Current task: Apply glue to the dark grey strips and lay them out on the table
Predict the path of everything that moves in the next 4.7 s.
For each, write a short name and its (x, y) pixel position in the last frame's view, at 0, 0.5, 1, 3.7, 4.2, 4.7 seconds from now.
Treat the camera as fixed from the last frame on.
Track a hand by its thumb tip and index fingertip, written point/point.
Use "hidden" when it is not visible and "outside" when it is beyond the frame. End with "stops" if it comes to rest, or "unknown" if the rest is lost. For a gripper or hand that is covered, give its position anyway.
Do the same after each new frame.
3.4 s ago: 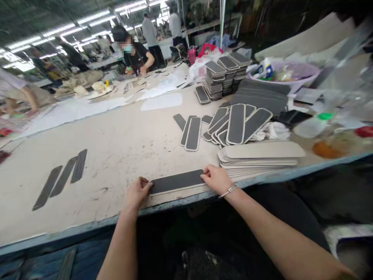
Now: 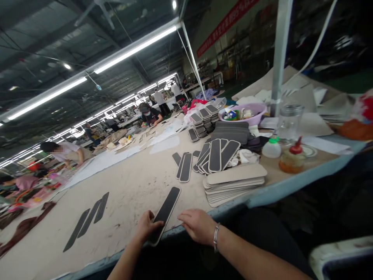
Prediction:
dark grey strip: (166, 212) (168, 169) hidden hidden hidden hidden
beige backing piece: (167, 214) (172, 169) hidden hidden hidden hidden
dark grey strip: (77, 229) (77, 229) (77, 229) (157, 230) (171, 210) (174, 210)
beige backing piece: (235, 173) (235, 173) hidden (167, 213) stops
left hand: (161, 221)/(154, 218) (162, 168)/(161, 166) unknown
right hand: (184, 225)/(178, 221) (185, 232)/(185, 232) (187, 231)/(177, 233) (189, 199)/(187, 199) (195, 200)/(195, 196) (197, 200)/(197, 200)

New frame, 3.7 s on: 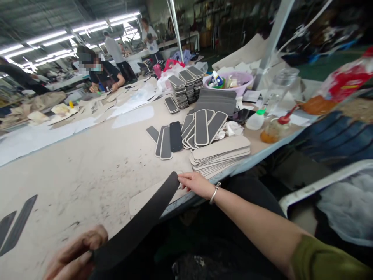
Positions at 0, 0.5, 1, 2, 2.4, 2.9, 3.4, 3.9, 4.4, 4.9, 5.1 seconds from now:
dark grey strip: (140, 224) (153, 195) (153, 193) (153, 193) (152, 192) (153, 192) (153, 193) (153, 193) (147, 195) (153, 194) (149, 197)
right hand: (178, 179)/(175, 179) (183, 179)/(182, 175) (183, 178)/(184, 178) (184, 179)/(184, 178) (183, 180)/(184, 179) (183, 180)/(184, 179) (184, 179)/(183, 179) (184, 181)/(183, 180) (165, 189)/(164, 175) (168, 198)/(170, 178) (170, 198)/(170, 179)

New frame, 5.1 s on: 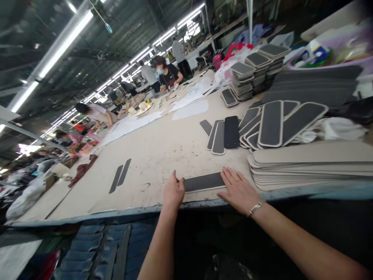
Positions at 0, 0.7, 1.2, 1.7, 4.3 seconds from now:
dark grey strip: (203, 182) (210, 181) (207, 182) (210, 179) (225, 130)
beige backing piece: (204, 189) (204, 189) (204, 189) (214, 183) (225, 132)
left hand: (187, 179)/(182, 171) (198, 194)/(196, 175) (196, 193)/(196, 176) (198, 190)/(195, 178) (229, 135)/(221, 135)
right hand: (220, 191)/(222, 173) (219, 190)/(222, 172) (208, 196)/(210, 178) (216, 227)/(215, 231) (228, 224)/(223, 213)

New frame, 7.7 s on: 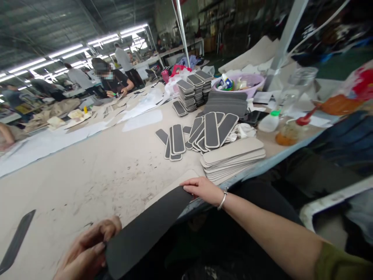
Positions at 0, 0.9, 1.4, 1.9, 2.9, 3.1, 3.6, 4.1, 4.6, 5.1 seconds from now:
dark grey strip: (149, 228) (167, 192) (167, 192) (168, 191) (168, 191) (169, 192) (167, 193) (167, 196) (173, 193) (173, 192)
right hand: (184, 187)/(180, 186) (192, 172)/(194, 174) (192, 173)/(194, 172) (193, 172)/(194, 171) (192, 173)/(194, 172) (193, 173)/(193, 172) (184, 177)/(182, 174) (176, 204)/(177, 181) (187, 193)/(183, 178) (181, 196)/(182, 176)

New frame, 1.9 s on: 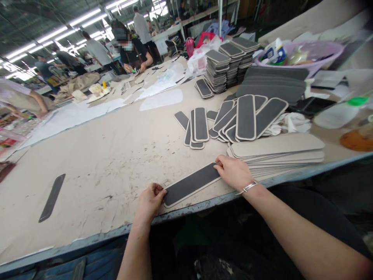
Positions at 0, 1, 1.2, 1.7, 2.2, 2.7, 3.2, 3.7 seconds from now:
left hand: (164, 191)/(161, 192) (164, 191)/(161, 192) (164, 191)/(161, 192) (166, 190)/(161, 192) (165, 190)/(162, 192) (208, 188)/(196, 171) (185, 194)/(179, 177) (183, 192)/(178, 176)
right hand: (217, 166)/(218, 164) (216, 166)/(218, 165) (216, 166)/(217, 165) (209, 171)/(205, 166) (196, 197)/(197, 173) (208, 187)/(204, 170) (202, 190)/(204, 167) (198, 196)/(199, 172)

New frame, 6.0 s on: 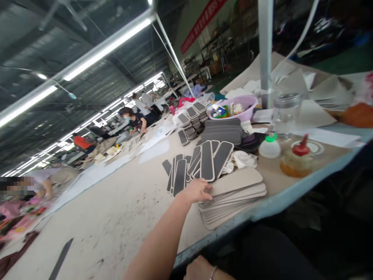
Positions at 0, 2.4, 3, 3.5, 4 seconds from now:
dark grey strip: (61, 259) hidden (125, 256) (155, 237) (157, 235)
beige backing piece: (232, 182) (170, 235) (173, 243) stops
right hand: outside (168, 234)/(163, 227) (178, 219)/(182, 216) (197, 220)/(195, 217) (198, 220)/(197, 217)

